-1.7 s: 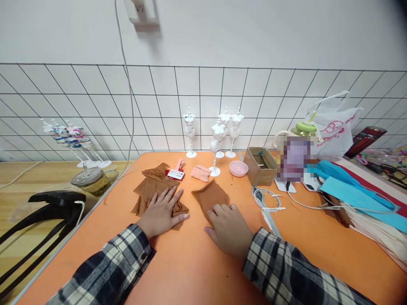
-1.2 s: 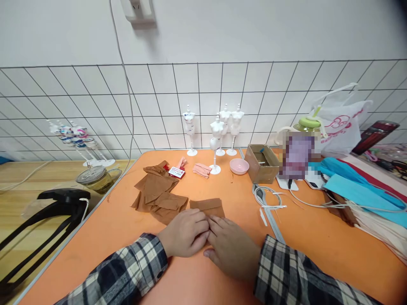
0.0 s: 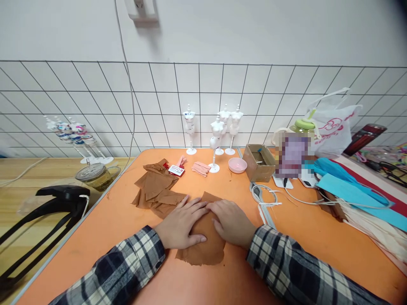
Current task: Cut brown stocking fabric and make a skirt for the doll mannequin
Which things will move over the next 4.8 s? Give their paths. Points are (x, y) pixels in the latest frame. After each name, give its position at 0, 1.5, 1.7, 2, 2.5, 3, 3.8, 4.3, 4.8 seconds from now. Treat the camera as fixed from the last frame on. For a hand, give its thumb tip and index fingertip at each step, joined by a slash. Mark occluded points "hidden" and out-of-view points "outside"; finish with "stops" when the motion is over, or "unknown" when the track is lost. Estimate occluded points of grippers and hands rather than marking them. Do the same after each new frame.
large brown stocking fabric piece: (205, 236) hidden (150, 184) stops
small brown stocking fabric piece: (169, 202) (169, 202) (180, 217) (192, 232) (215, 199) (225, 230) (208, 197) (211, 197) (212, 198)
right hand: (215, 215)/(209, 208) (193, 197)/(186, 195) (203, 209)/(196, 194) (205, 270)/(192, 247) (221, 231)/(218, 232) (221, 218)/(217, 199) (221, 220)/(217, 219) (221, 219)/(222, 223) (222, 218)/(221, 221)

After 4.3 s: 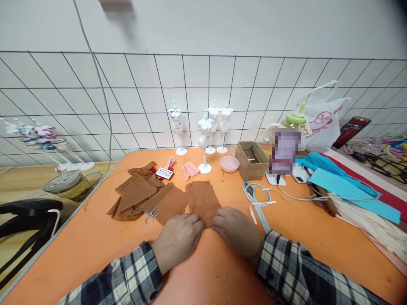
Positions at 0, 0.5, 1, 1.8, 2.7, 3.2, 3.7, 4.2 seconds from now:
small brown stocking fabric piece: (203, 202) (204, 204) (206, 204) (209, 207) (208, 210) (207, 212) (207, 214) (208, 217)
left hand: (200, 230)/(197, 236) (201, 228)/(201, 233) (201, 226)/(204, 228) (201, 227)/(201, 232) stops

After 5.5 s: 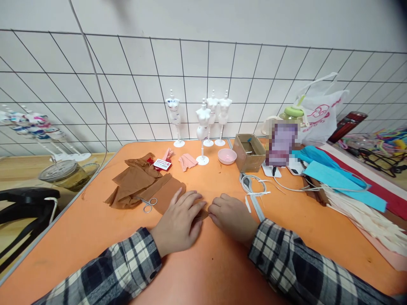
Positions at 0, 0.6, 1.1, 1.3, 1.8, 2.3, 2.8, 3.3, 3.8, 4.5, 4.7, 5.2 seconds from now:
small brown stocking fabric piece: (205, 209) (205, 214) (204, 202) (204, 204) (204, 204) (223, 235) (224, 209) (220, 222) (206, 224) (203, 204) stops
coil of white wire: (254, 185) (254, 185) (254, 185) (254, 185) (253, 185) (239, 194) (217, 182) (216, 181) (217, 176) stops
left hand: (200, 219)/(206, 211) (201, 217)/(202, 221) (194, 205)/(196, 209) (194, 208)/(197, 211) (195, 208)/(197, 211) (208, 229)/(214, 231) (213, 208)/(219, 209) (209, 216)/(214, 218) (196, 225)/(199, 230) (195, 210)/(198, 213) stops
right hand: (211, 213)/(214, 216) (208, 218)/(212, 220) (255, 180)/(253, 182) (266, 197)/(263, 200) (262, 197)/(268, 203) (251, 202)/(254, 207) (224, 189)/(226, 193) (231, 180)/(226, 174) (217, 185)/(218, 162) (195, 214)/(197, 216) stops

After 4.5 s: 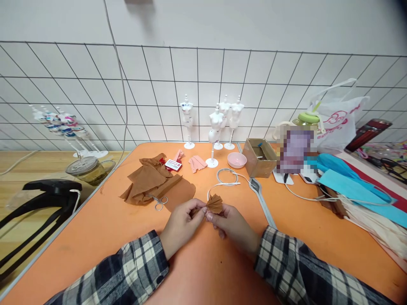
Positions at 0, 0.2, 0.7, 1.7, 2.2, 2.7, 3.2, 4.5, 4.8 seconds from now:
small brown stocking fabric piece: (214, 205) (215, 206) (214, 203) (210, 201) (214, 205) (217, 206) (218, 205) (216, 227) (217, 207)
left hand: (205, 210)/(208, 213) (206, 210)/(209, 212) (206, 208)/(208, 210) (208, 208)/(207, 212) (209, 212)/(208, 217) (210, 213)/(212, 216) (209, 211)/(212, 214) (209, 226)/(207, 220) (209, 211)/(195, 207)
right hand: (206, 214)/(207, 216) (206, 214)/(208, 217) (207, 214)/(207, 215) (206, 217)/(217, 206) (206, 215)/(214, 208) (208, 213)/(217, 208) (209, 210)/(218, 208) (215, 222)/(211, 221) (210, 225)/(205, 223)

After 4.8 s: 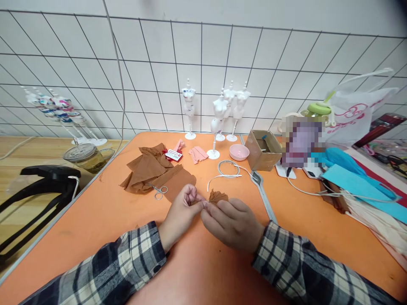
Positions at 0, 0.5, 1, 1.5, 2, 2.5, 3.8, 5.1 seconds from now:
small brown stocking fabric piece: (217, 198) (210, 190) (218, 196) (217, 199) (216, 194) (216, 192) (212, 190) (213, 195)
left hand: (208, 202)/(195, 198) (199, 192)/(187, 195) (207, 199)/(194, 201) (210, 202)/(197, 199) (211, 202)/(208, 201) (212, 202)/(206, 204) (203, 198)/(202, 199) (204, 192)/(204, 193)
right hand: (210, 216)/(204, 213) (204, 207)/(203, 201) (209, 204)/(208, 204) (209, 208)/(210, 204) (210, 206)/(209, 203) (213, 203)/(215, 182) (220, 192)/(221, 199) (223, 190)/(222, 190)

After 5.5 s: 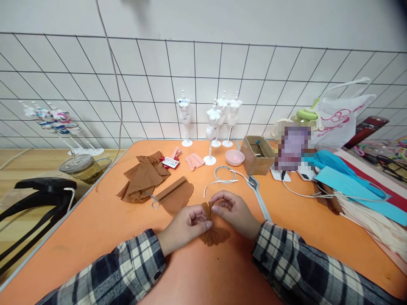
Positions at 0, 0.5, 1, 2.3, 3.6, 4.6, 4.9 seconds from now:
small brown stocking fabric piece: (211, 227) (204, 206) (212, 212) (207, 223) (213, 215) (213, 220) (214, 209)
left hand: (216, 223)/(208, 226) (204, 204)/(199, 207) (211, 212)/(209, 207) (208, 219)/(209, 219) (209, 211)/(206, 221) (211, 211)/(208, 222) (213, 214)/(204, 222)
right hand: (212, 206)/(212, 202) (214, 201)/(214, 195) (213, 202)/(216, 203) (220, 219)/(209, 217) (213, 210)/(213, 210) (212, 208)/(212, 208) (215, 198)/(219, 201)

